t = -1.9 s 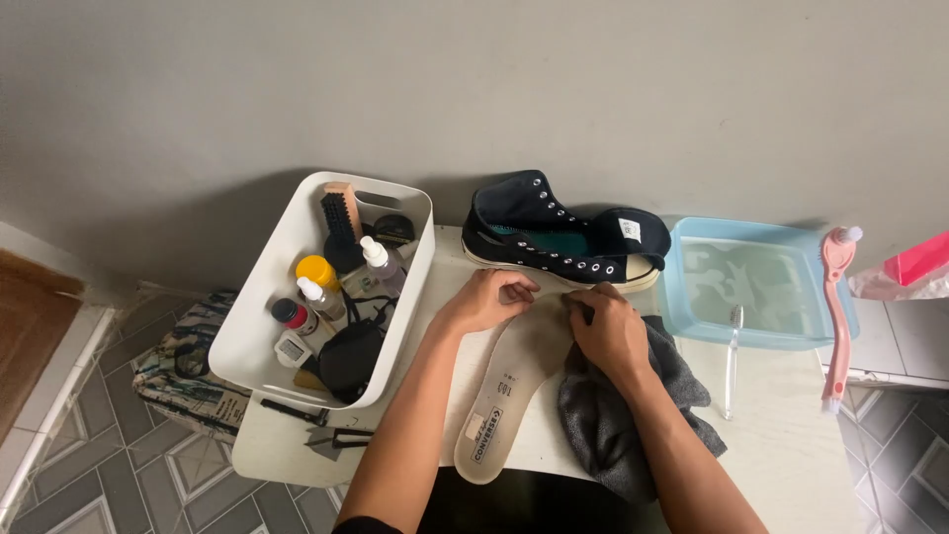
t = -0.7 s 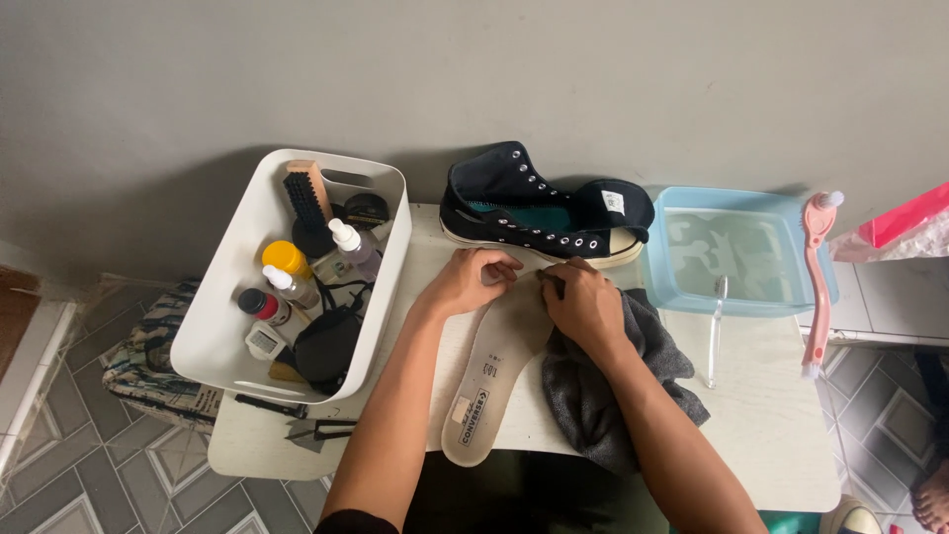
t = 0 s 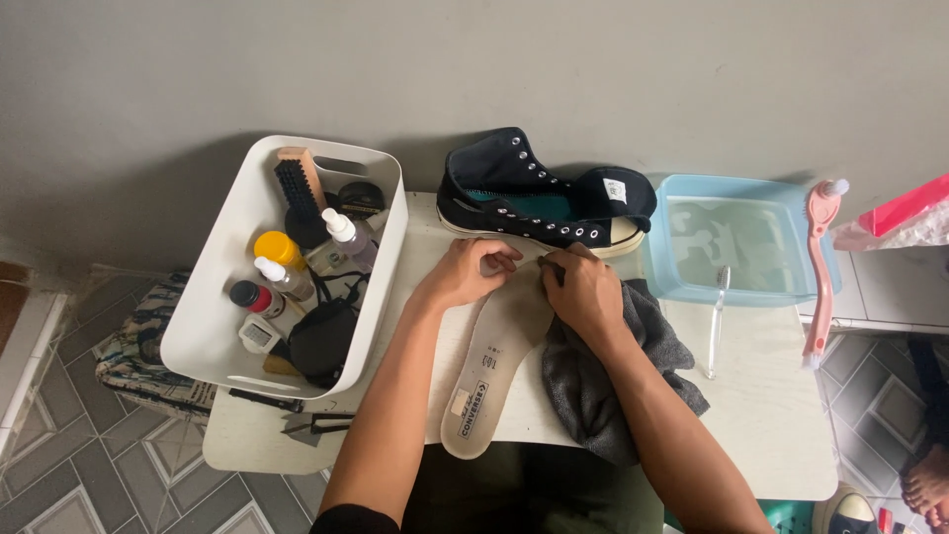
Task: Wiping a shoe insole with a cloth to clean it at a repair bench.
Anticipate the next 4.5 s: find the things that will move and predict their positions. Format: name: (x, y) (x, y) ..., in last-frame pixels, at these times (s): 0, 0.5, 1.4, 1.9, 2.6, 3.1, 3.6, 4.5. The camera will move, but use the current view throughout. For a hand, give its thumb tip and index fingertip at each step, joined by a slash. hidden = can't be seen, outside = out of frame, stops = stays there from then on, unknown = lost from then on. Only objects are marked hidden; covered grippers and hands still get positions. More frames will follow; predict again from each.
right hand: (547, 270)/(545, 264) (551, 288)/(549, 279) (546, 284)/(547, 274) (529, 302)/(526, 292) (528, 306)/(524, 298) (536, 294)/(534, 286) (540, 289)/(539, 281) (546, 283)/(549, 276)

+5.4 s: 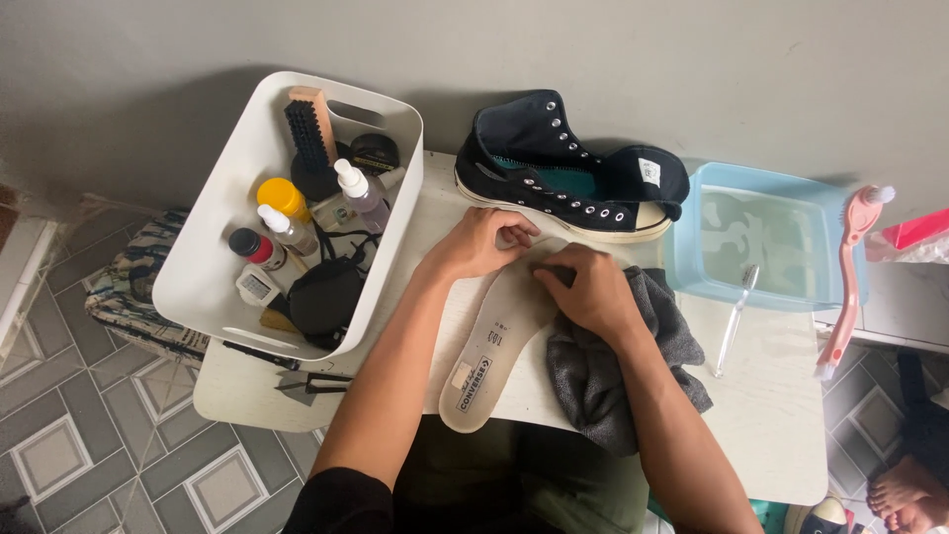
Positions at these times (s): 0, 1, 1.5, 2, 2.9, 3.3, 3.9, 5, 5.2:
right hand: (545, 270)/(541, 263) (561, 248)/(563, 243) (539, 261)/(537, 253) (568, 272)/(563, 265) (559, 256)/(560, 248) (564, 249)/(565, 243) (571, 249)/(571, 243) (547, 270)/(542, 261) (561, 255)/(560, 240)

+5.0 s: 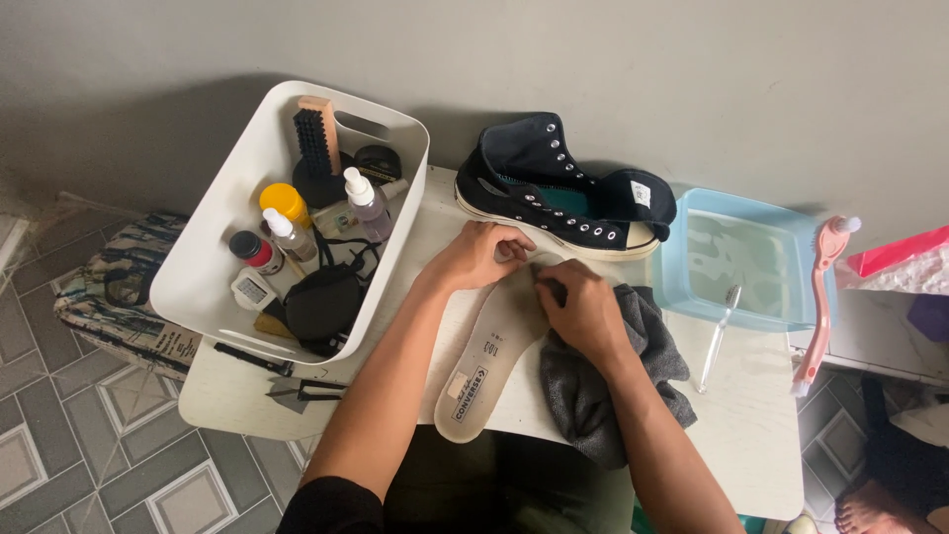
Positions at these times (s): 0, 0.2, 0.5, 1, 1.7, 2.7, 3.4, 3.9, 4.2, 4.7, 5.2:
right hand: (542, 285)/(537, 275) (556, 271)/(555, 256) (523, 296)/(521, 286) (516, 296)/(513, 288) (550, 272)/(553, 265) (551, 297)/(545, 290) (532, 312)/(523, 303) (543, 281)/(543, 275) (521, 290)/(523, 282) (493, 321)/(486, 315) (495, 325)/(486, 318)

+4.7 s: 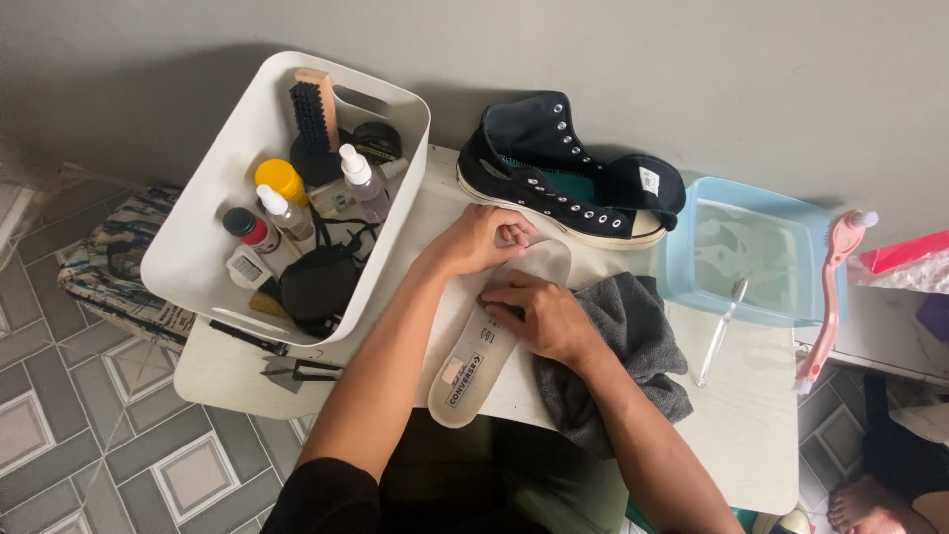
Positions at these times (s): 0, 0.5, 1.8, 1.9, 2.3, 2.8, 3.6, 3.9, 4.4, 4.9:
right hand: (490, 308)/(483, 301) (492, 311)/(483, 304) (507, 303)/(498, 299) (504, 320)/(494, 315) (522, 338)/(519, 338) (520, 331)/(517, 328) (545, 306)/(546, 307) (548, 308)/(545, 302) (546, 287)/(545, 279) (543, 281)/(537, 274)

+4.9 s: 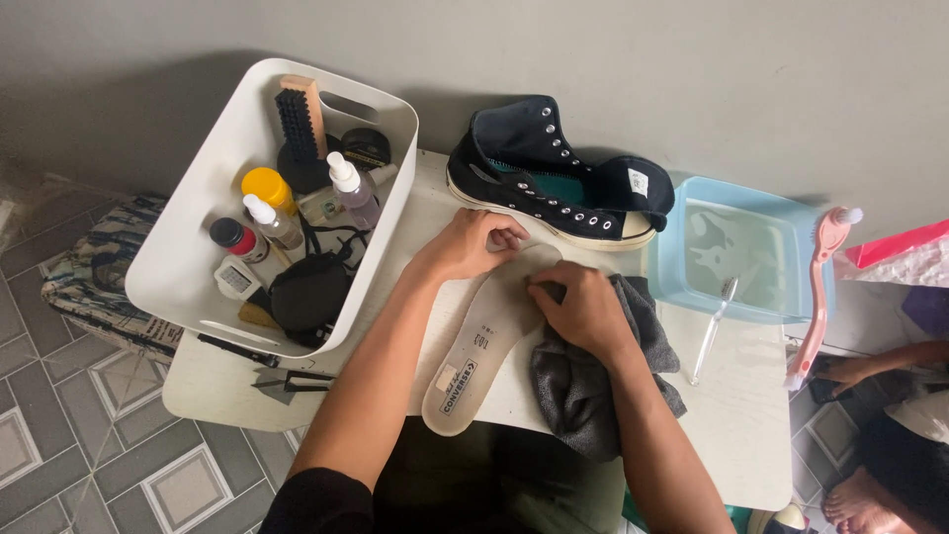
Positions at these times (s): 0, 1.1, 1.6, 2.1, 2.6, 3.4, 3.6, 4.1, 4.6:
right hand: (535, 285)/(529, 277) (537, 280)/(533, 274) (538, 273)/(536, 268) (533, 275)/(532, 268) (515, 292)/(509, 286) (596, 278)/(594, 276) (589, 274)/(589, 272) stops

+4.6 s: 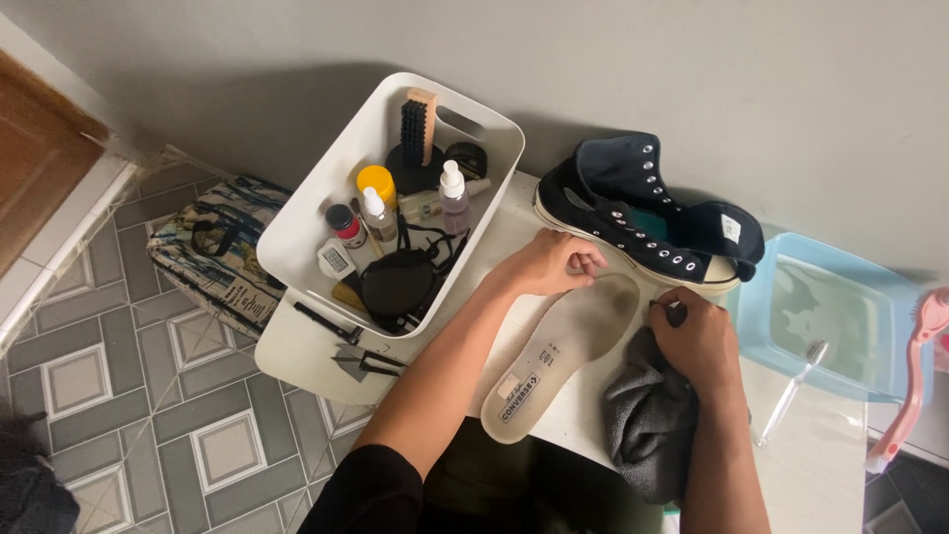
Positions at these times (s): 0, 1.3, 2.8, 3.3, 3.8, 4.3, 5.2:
small clear spray bottle: (380, 217) (380, 217) (563, 310) (587, 343) (575, 341) (622, 344) (612, 349)
right hand: (660, 311)/(657, 306) (566, 279)/(562, 256) (593, 310)/(641, 267) (622, 333)/(646, 314) (544, 356)/(598, 305) (612, 365)/(620, 313) (600, 371)/(597, 321)

